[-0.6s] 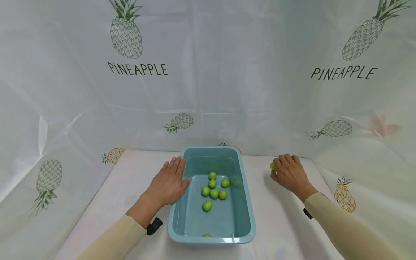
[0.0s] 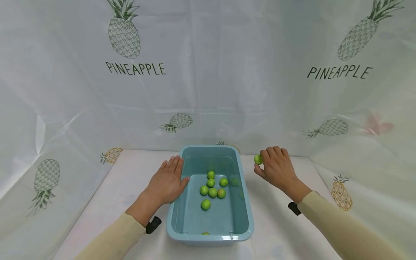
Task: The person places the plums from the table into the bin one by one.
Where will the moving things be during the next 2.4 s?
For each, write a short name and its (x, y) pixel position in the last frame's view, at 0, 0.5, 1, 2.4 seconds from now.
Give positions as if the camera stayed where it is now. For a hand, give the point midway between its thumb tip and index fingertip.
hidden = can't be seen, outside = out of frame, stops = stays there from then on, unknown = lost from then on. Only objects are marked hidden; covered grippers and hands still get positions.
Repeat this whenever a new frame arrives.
green plum: (259, 160) (241, 162) (220, 182) (210, 213)
right hand: (265, 163) (247, 164) (224, 185) unknown

